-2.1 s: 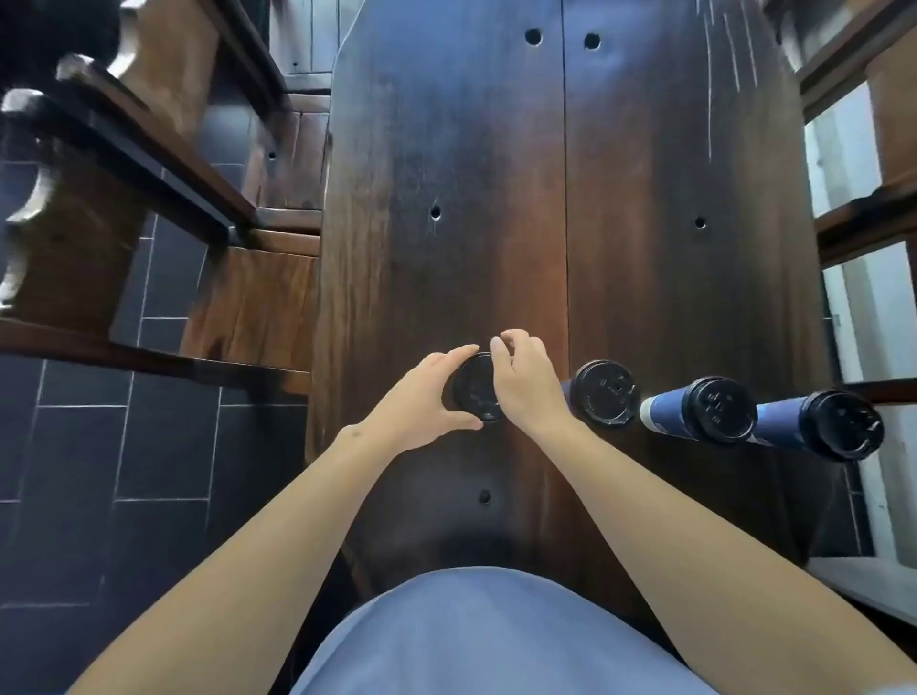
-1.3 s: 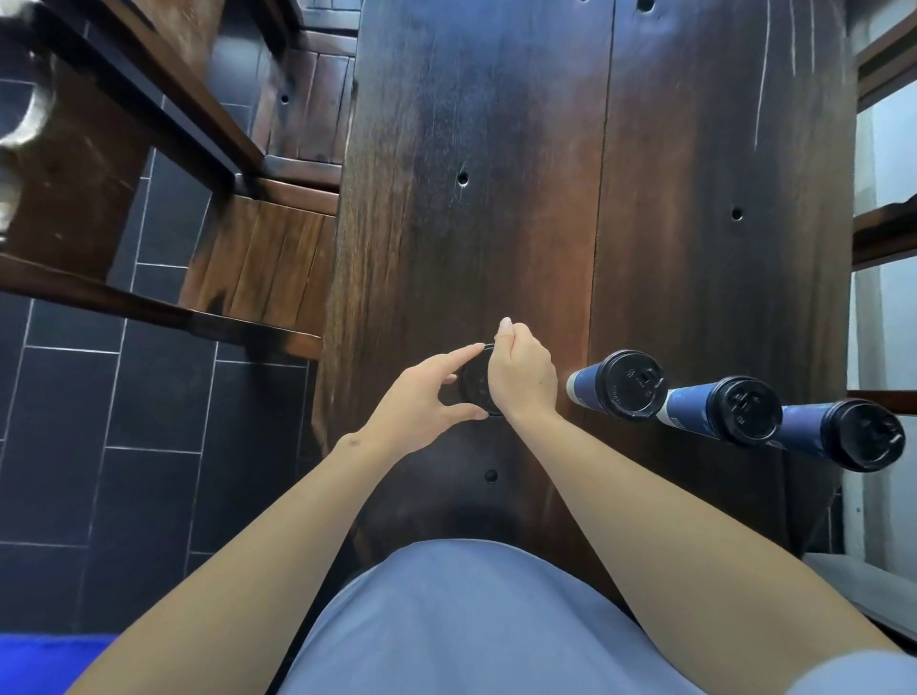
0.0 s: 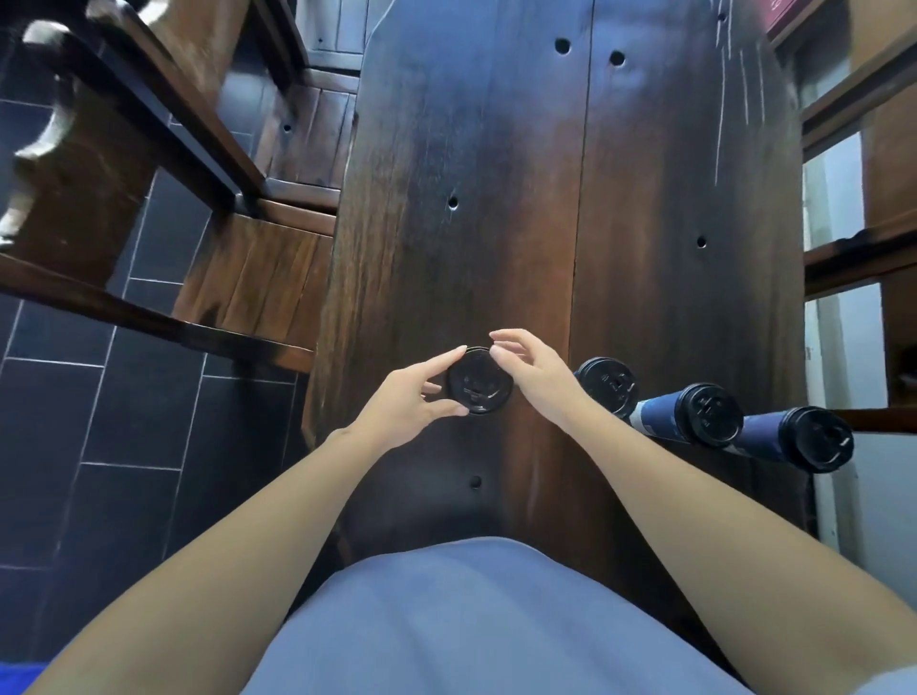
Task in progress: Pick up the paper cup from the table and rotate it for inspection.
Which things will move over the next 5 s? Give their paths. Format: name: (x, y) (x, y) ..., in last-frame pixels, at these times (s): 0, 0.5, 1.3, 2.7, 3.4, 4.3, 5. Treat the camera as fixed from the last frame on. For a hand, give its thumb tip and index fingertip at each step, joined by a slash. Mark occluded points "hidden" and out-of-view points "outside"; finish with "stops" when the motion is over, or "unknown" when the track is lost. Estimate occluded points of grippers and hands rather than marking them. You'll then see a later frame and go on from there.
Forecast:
blue paper cup with black lid: (479, 380) (478, 380) (472, 378) (531, 435) (541, 475) (551, 487) (562, 501)
left hand: (464, 411)/(465, 346) (461, 410)/(462, 348) (463, 402)/(456, 350) (458, 460)/(449, 363) (463, 509)/(448, 390) (457, 545)/(461, 409) (466, 552)/(474, 426)
right hand: (494, 351)/(488, 339) (489, 416)/(493, 354) (482, 400)/(488, 341) (587, 466)/(585, 389) (620, 513)/(625, 426) (621, 534)/(627, 440) (632, 554)/(639, 454)

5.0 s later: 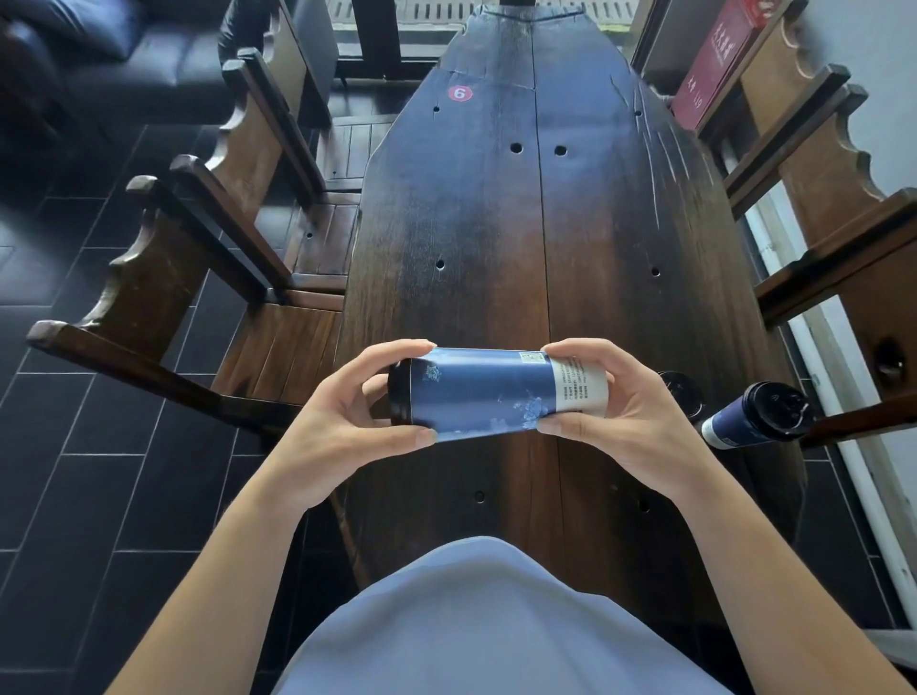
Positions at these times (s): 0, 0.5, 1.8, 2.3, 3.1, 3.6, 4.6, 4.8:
left hand: (426, 433)/(428, 348) (433, 432)/(426, 340) (438, 440)/(434, 343) (434, 425)/(425, 335) (434, 436)/(433, 353) (440, 427)/(428, 333) (436, 428)/(429, 332) (436, 415)/(430, 328)
right hand: (550, 423)/(548, 355) (552, 424)/(553, 350) (550, 422)/(550, 351) (554, 423)/(553, 352) (552, 421)/(551, 350) (546, 421)/(550, 351) (555, 411)/(559, 334) (563, 404)/(556, 342)

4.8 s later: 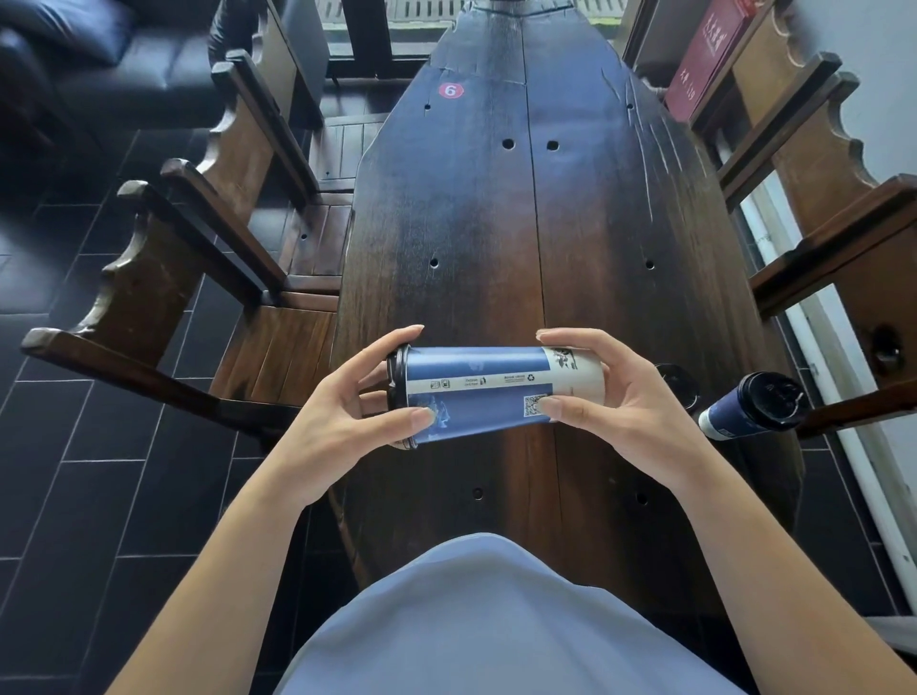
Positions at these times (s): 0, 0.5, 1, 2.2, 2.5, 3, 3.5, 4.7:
blue paper cup with black lid: (493, 390) (491, 395) (477, 404) (467, 414) (466, 413) (458, 394) (454, 362) (430, 372)
left hand: (425, 412)/(419, 326) (426, 415)/(412, 327) (412, 397)/(404, 315) (440, 348)/(442, 340) (457, 359)/(446, 331) (464, 377)/(451, 319) (460, 390)/(441, 329) (423, 394)/(418, 344)
right hand: (552, 398)/(545, 337) (540, 415)/(536, 360) (530, 429)/(508, 385) (471, 454)/(473, 400) (505, 346)/(495, 324) (473, 360)/(470, 323) (463, 381)/(462, 330) (435, 389)/(438, 344)

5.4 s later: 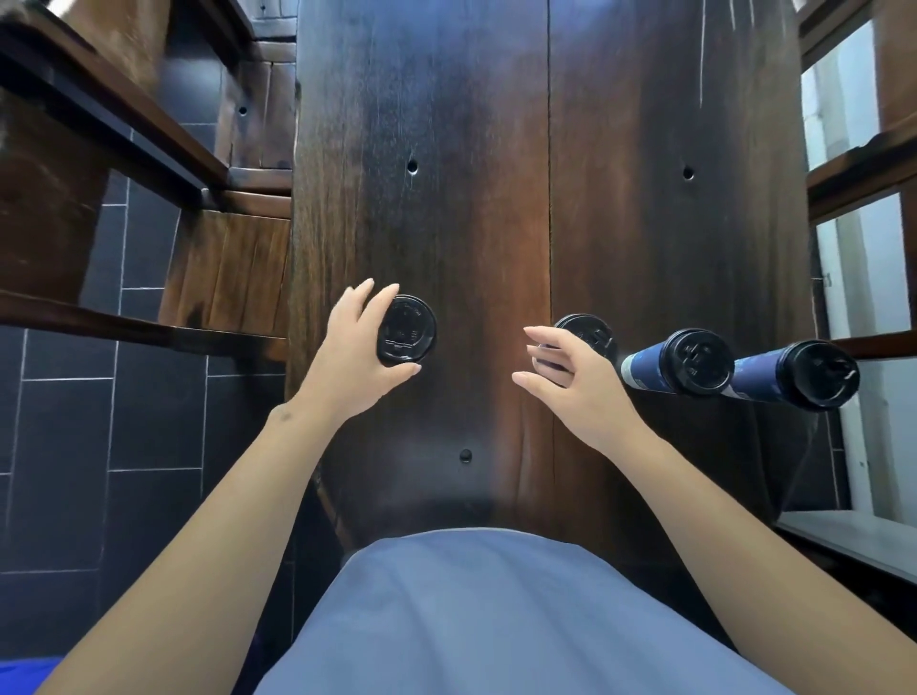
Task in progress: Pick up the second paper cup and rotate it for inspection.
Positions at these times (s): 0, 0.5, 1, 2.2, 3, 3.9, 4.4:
blue paper cup with black lid: (585, 338) (582, 348) (532, 336) (488, 339) (505, 335) (546, 360) (587, 439)
left hand: (416, 365)/(390, 288) (559, 372)/(553, 307) (526, 370)/(519, 303) (502, 367)/(482, 306) (498, 368)/(480, 305) (527, 311)/(511, 290) (534, 455)/(559, 338)
right hand: (515, 376)/(524, 330) (570, 374)/(598, 308) (531, 374)/(543, 299) (510, 275)/(504, 312) (504, 326)/(503, 297) (554, 303)/(544, 273) (541, 391)/(511, 333)

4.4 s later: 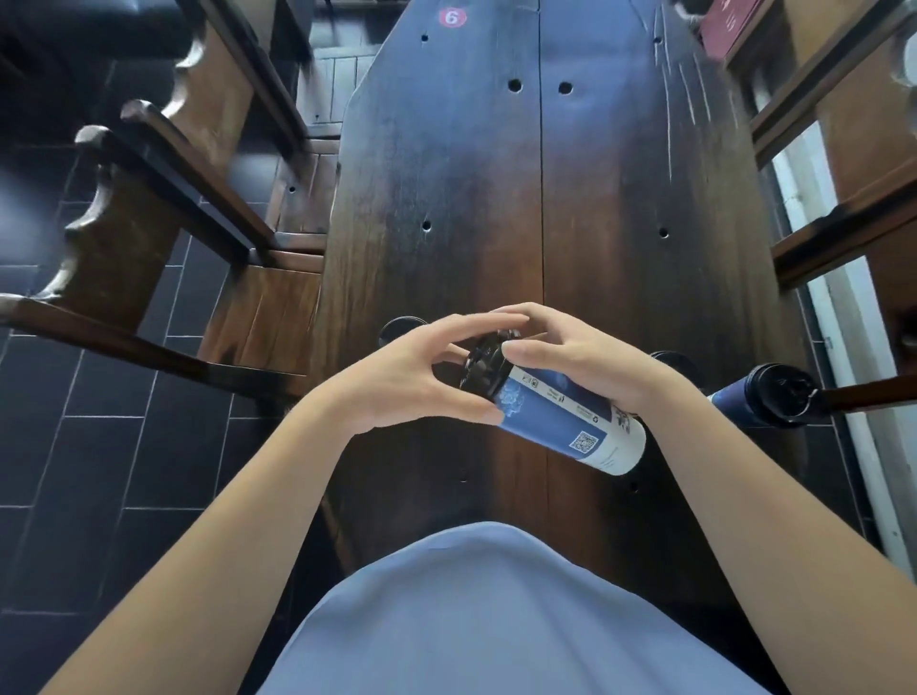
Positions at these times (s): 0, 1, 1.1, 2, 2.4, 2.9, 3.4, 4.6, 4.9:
blue paper cup with black lid: (552, 410) (526, 352) (525, 351) (547, 369) (560, 378) (517, 374) (551, 380) (580, 390) (578, 397)
left hand: (501, 408)/(522, 319) (456, 398)/(461, 306) (456, 392)/(458, 309) (474, 425)/(463, 318) (497, 425)/(467, 317) (438, 427)/(434, 312) (482, 439)/(460, 307) (499, 441)/(478, 311) (498, 440)/(478, 321)
right hand: (504, 349)/(488, 322) (601, 385)/(586, 311) (601, 384)/(590, 305) (617, 417)/(615, 323) (622, 418)/(630, 325) (578, 425)/(595, 330) (605, 433)/(628, 330) (657, 445)/(662, 342) (657, 447)/(664, 339)

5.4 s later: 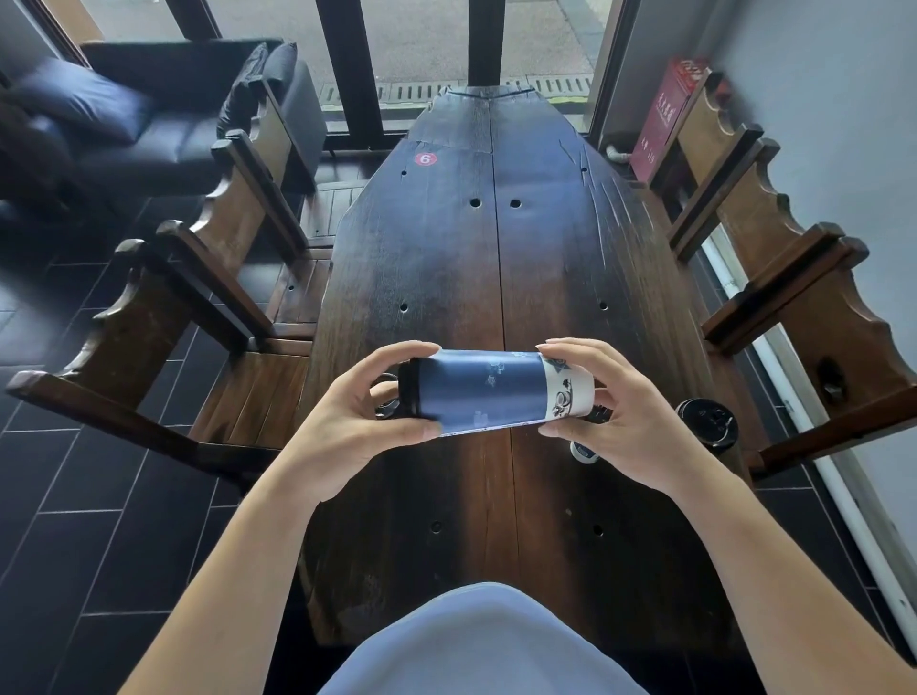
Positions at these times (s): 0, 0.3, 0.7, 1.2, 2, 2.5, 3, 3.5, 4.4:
blue paper cup with black lid: (494, 390) (501, 378) (504, 374) (504, 376) (498, 386) (478, 402) (478, 397) (497, 381) (473, 394)
left hand: (433, 431)/(429, 352) (438, 417)/(425, 335) (436, 404)/(426, 327) (435, 398)/(422, 328) (478, 331)/(469, 297) (468, 349)/(465, 316) (486, 386)/(482, 321) (495, 416)/(483, 350) (466, 429)/(463, 381)
right hand: (546, 432)/(541, 355) (550, 428)/(548, 352) (552, 418)/(547, 351) (560, 404)/(551, 356) (464, 491)/(473, 402) (504, 406)/(507, 347) (517, 392)/(507, 326) (514, 413)/(506, 349) (486, 422)/(487, 378)

